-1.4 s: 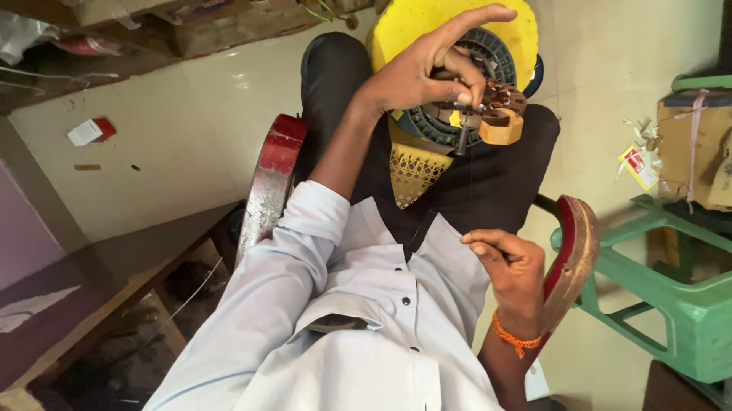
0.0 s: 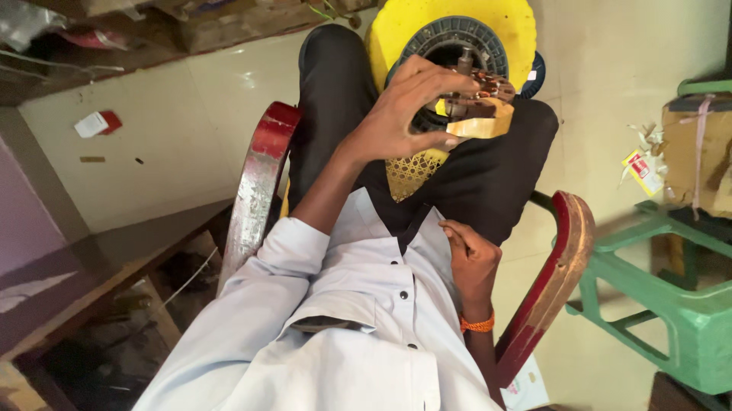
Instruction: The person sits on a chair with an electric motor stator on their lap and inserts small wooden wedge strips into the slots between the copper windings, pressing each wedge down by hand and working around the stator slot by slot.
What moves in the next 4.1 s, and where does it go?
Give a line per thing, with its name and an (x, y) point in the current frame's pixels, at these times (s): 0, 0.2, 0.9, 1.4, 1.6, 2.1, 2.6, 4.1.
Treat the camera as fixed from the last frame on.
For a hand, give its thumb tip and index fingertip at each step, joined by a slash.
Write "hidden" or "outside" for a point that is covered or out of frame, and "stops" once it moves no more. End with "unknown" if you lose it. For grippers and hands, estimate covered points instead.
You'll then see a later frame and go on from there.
curved tan wooden piece: (483, 121) (492, 116) (509, 129) (495, 131) (512, 137) (503, 144) (498, 139) (492, 118)
left hand: (457, 148)/(473, 87) (466, 133)/(482, 79) (463, 112)/(481, 94) (462, 112)/(481, 95) (460, 110)/(479, 95) (465, 109)/(479, 95) (462, 114)/(479, 95) (459, 111)/(479, 89)
right hand: (449, 227)/(447, 220) (454, 224)/(453, 216) (488, 215)/(498, 202) (495, 144)/(526, 116) (494, 153)/(518, 140) (489, 162)/(536, 127) (486, 155)/(508, 124) (487, 133)/(509, 52)

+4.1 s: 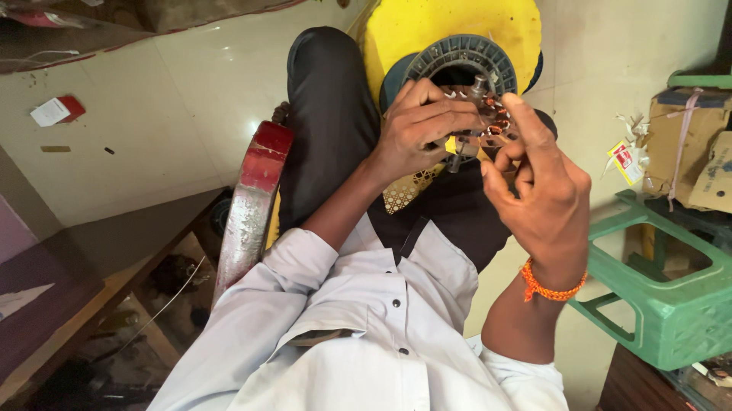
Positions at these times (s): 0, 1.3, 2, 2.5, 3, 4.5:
left hand: (457, 131)/(480, 117) (459, 134)/(482, 118) (466, 137)/(484, 118) (468, 133)/(481, 118) (470, 138)/(482, 118) (462, 150)/(480, 122)
right hand: (487, 167)/(516, 95) (483, 165)/(498, 159) (488, 157)/(500, 157) (484, 155)/(496, 157) (485, 158)/(497, 157) (482, 155)/(491, 155)

